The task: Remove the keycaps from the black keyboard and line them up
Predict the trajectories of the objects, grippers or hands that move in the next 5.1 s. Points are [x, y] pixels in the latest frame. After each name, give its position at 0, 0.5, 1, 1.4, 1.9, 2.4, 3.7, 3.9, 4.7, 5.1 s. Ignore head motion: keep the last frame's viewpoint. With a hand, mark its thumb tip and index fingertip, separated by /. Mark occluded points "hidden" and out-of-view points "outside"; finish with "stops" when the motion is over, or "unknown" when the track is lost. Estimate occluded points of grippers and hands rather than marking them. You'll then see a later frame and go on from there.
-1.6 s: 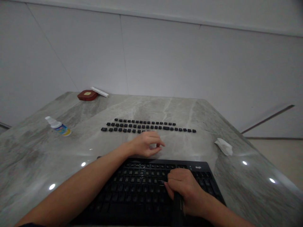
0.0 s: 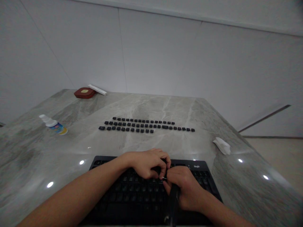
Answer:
black wire keycap puller: [174, 197] [174, 196] [173, 197] [170, 197] [169, 195] [169, 192] [176, 193] [176, 196] [171, 199] [169, 200]
left hand: [157, 178]/[160, 179] [156, 178]/[163, 176] [156, 177]/[159, 178] [157, 171]/[164, 175] [157, 172]/[166, 175] [161, 182]/[161, 179] [159, 178]/[162, 182] [159, 179]/[162, 182] [161, 178]/[164, 180] [163, 178]/[164, 180]
right hand: [167, 184]/[172, 193] [170, 186]/[170, 190] [172, 190]/[170, 192] [167, 182]/[159, 179] [169, 182]/[160, 181] [167, 182]/[162, 182] [170, 185]/[169, 184] [172, 190]/[171, 189] [173, 194]/[166, 190] [176, 197]/[166, 187]

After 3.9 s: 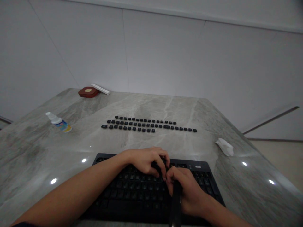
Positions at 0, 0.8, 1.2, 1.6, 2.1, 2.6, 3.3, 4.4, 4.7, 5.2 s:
black wire keycap puller: [177, 195] [171, 198] [170, 199] [167, 195] [173, 181] [175, 184] [181, 188] [183, 192] [181, 202] [176, 207]
left hand: [159, 178]/[163, 181] [162, 177]/[164, 179] [164, 177]/[165, 179] [164, 178]/[165, 179] [166, 176]/[163, 178] [162, 186]/[163, 184] stops
right hand: [173, 189]/[171, 188] [174, 193]/[167, 189] [176, 196]/[166, 186] [176, 195]/[167, 185] [171, 182]/[172, 184] [164, 178]/[176, 193] [168, 179]/[177, 195] [168, 189]/[170, 196] [167, 194]/[174, 200] [167, 194]/[173, 202]

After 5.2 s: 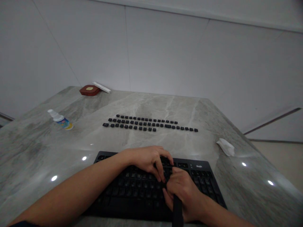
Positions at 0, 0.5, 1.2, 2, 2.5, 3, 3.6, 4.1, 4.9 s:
black wire keycap puller: [177, 206] [180, 198] [184, 184] [184, 185] [184, 186] [192, 179] [195, 183] [196, 187] [193, 188]
black keycap: hidden hidden hidden hidden hidden [169, 176] [170, 175] [166, 173] [159, 148]
left hand: [161, 183]/[165, 183] [161, 183]/[164, 181] [160, 182]/[164, 181] [161, 182]/[164, 183] [161, 182]/[164, 183] [163, 180]/[170, 183] [163, 184]/[167, 176] [164, 175]/[164, 174] [158, 146]/[160, 148]
right hand: [168, 192]/[174, 201] [168, 185]/[177, 196] [170, 176]/[179, 191] [171, 178]/[178, 191] [171, 178]/[175, 192] [176, 172]/[189, 185] [177, 174]/[190, 186] [178, 174]/[189, 187] [176, 175]/[188, 188]

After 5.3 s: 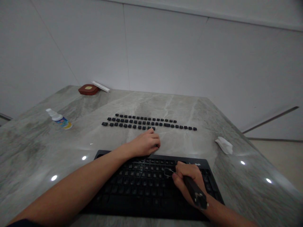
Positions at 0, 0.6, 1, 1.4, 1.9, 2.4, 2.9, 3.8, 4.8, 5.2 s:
black wire keycap puller: [190, 185] [190, 188] [190, 189] [190, 189] [185, 201] [182, 193] [180, 192] [180, 196] [179, 185] [178, 178]
black keycap: [157, 146] [158, 128] stops
left hand: [157, 148]/[158, 149] [158, 130]/[163, 118] [157, 131]/[162, 119] [157, 131]/[162, 120] [165, 150]/[171, 152] [164, 174]/[165, 175] [165, 174]/[165, 174] [166, 173]/[167, 173] [165, 177]/[164, 176] [165, 181]/[165, 182]
right hand: [174, 173]/[186, 185] [174, 174]/[186, 185] [173, 175]/[186, 186] [174, 174]/[186, 186] [173, 188]/[179, 199] [174, 183]/[180, 192] [175, 183]/[176, 189] [175, 188]/[178, 194] [172, 178]/[181, 187] [168, 175]/[180, 185]

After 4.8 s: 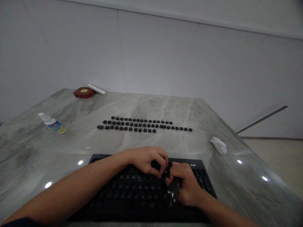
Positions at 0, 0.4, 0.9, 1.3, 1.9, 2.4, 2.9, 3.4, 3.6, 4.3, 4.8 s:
black wire keycap puller: [174, 187] [173, 180] [176, 171] [176, 170] [177, 168] [174, 187] [171, 202] [173, 211] [171, 202] [174, 176] [177, 175]
left hand: [161, 179]/[160, 178] [161, 183]/[161, 184] [161, 184]/[162, 184] [161, 184]/[162, 182] [161, 183]/[162, 182] [161, 183]/[161, 183] [162, 176]/[163, 180] [161, 184]/[163, 184] [162, 182]/[164, 184] [166, 180]/[166, 176] [162, 182]/[161, 185]
right hand: [167, 180]/[176, 189] [164, 177]/[175, 187] [164, 173]/[175, 183] [166, 173]/[175, 182] [166, 171]/[172, 181] [167, 176]/[175, 189] [167, 188]/[174, 198] [168, 203]/[172, 206] [169, 192]/[172, 198] [167, 173]/[176, 187] [167, 175]/[173, 188]

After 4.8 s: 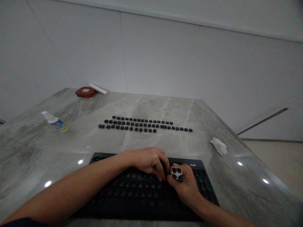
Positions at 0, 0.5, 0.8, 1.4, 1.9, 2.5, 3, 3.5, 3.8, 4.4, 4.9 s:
black wire keycap puller: [177, 175] [178, 175] [189, 171] [187, 174] [177, 178] [182, 176] [192, 171] [191, 172] [191, 173] [190, 172] [188, 173]
black keycap: hidden hidden hidden hidden hidden hidden [168, 161] [155, 148] [156, 145] [154, 144] [158, 144]
left hand: [162, 181]/[161, 184] [161, 179]/[160, 183] [165, 181]/[165, 184] [161, 176]/[168, 182] [161, 181]/[165, 183] [162, 180]/[165, 181] [164, 162]/[172, 165] [157, 148]/[158, 152] [156, 148]/[161, 144] [156, 148]/[157, 147] [160, 145]/[158, 147]
right hand: [167, 174]/[173, 187] [167, 174]/[176, 187] [175, 169]/[186, 181] [174, 169]/[187, 182] [169, 172]/[181, 185] [170, 172]/[182, 184] [178, 164]/[189, 178] [177, 165]/[189, 179] stops

